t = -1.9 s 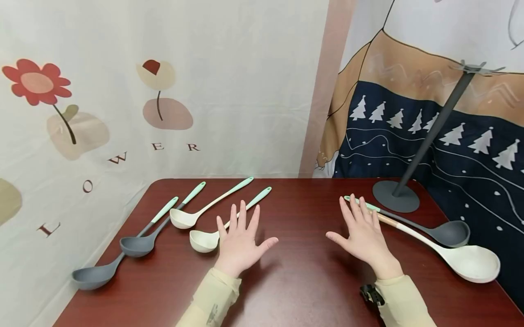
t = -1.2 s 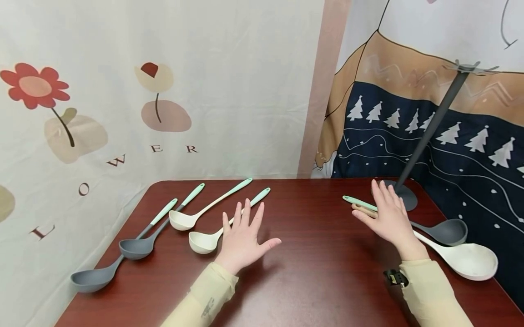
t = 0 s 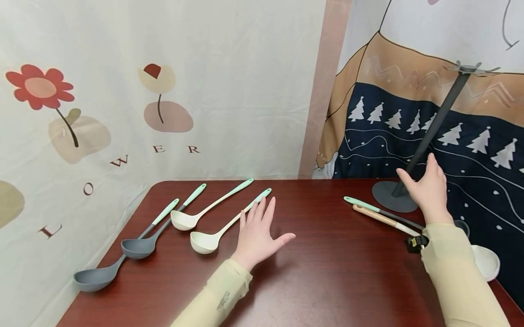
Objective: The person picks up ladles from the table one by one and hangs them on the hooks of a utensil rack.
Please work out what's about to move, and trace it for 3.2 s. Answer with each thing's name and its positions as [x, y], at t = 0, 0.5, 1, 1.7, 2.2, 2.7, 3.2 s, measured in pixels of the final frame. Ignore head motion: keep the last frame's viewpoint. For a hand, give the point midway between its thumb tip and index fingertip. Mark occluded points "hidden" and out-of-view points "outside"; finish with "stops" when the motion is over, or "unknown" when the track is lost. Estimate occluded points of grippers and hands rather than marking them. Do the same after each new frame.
gray utensil rack: [430, 134] [430, 134] [430, 134] [429, 133] [429, 134] [420, 113] [391, 111]
left hand: [277, 216] [282, 215] [289, 212] [297, 212] [301, 214] [304, 207] [306, 196]
right hand: [411, 160] [418, 150] [425, 138] [423, 136] [421, 137] [409, 116] [376, 116]

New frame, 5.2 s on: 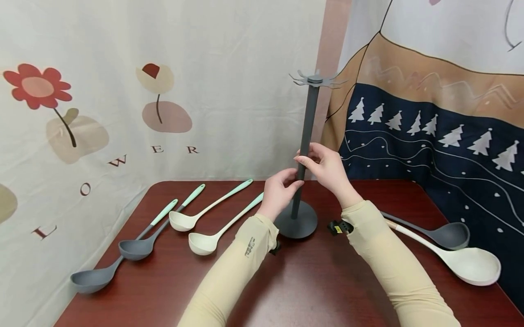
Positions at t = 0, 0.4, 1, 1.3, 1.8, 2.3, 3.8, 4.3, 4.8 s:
gray utensil rack: [304, 154] [301, 157] [295, 160] stops
cream ladle with mint handle: [232, 221] [232, 221] [232, 221] [232, 221] [232, 221] [232, 221] [232, 221] [232, 221] [248, 207]
left hand: [296, 177] [293, 178] [289, 181] [287, 183] [285, 184] [273, 186] [249, 199] [246, 208] [238, 212]
right hand: [291, 156] [287, 158] [283, 160] [281, 163] stops

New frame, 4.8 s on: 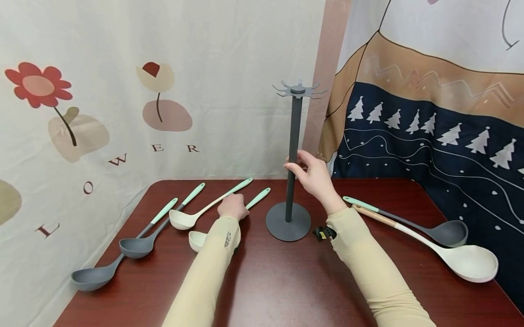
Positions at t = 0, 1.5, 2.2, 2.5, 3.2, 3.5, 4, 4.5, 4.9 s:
cream ladle with mint handle: [248, 205] [251, 201] [253, 193] [254, 189] [254, 183] [254, 182] [255, 176] [255, 166] [254, 158]
left hand: [238, 210] [245, 203] [248, 194] [249, 190] [250, 179] [251, 175] [252, 167] [251, 156] [251, 150]

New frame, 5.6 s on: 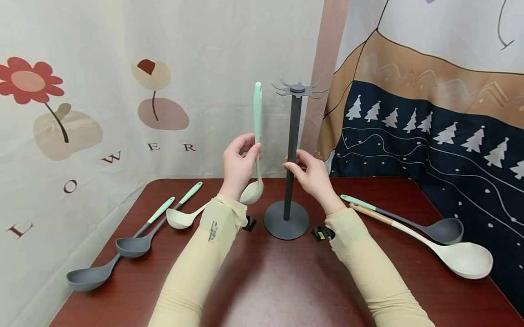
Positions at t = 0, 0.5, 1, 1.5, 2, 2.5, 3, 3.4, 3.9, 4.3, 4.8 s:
cream ladle with mint handle: [258, 150] [262, 146] [264, 146] [268, 148] [270, 150] [274, 150] [277, 151] stops
left hand: [254, 141] [256, 136] [260, 135] [264, 137] [266, 140] [269, 141] [272, 143] [270, 144] [265, 147] [264, 151] [258, 156]

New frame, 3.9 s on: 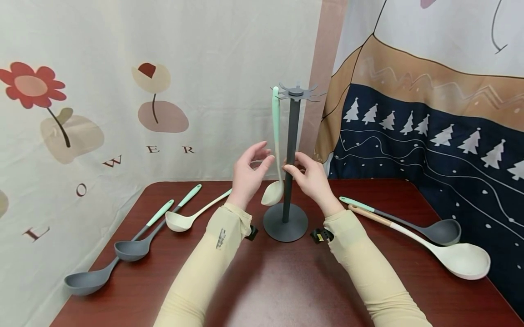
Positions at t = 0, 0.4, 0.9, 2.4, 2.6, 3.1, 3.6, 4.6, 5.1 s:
left hand: [263, 149] [262, 153] [256, 158] unknown

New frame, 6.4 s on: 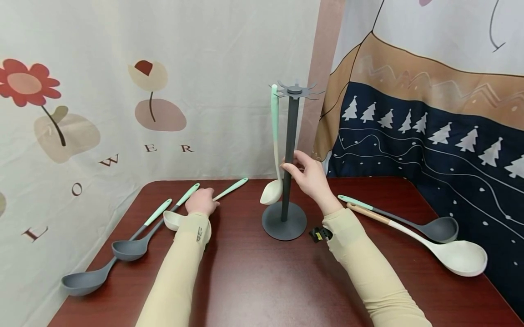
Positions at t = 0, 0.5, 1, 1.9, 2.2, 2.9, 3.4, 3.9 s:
cream ladle with mint handle: [214, 200] [213, 200] [212, 200] [211, 201] [214, 200] [229, 194] [241, 186] [247, 175]
left hand: [209, 199] [206, 204] [202, 204] [201, 205] [205, 205] [223, 194] [235, 186] [240, 177]

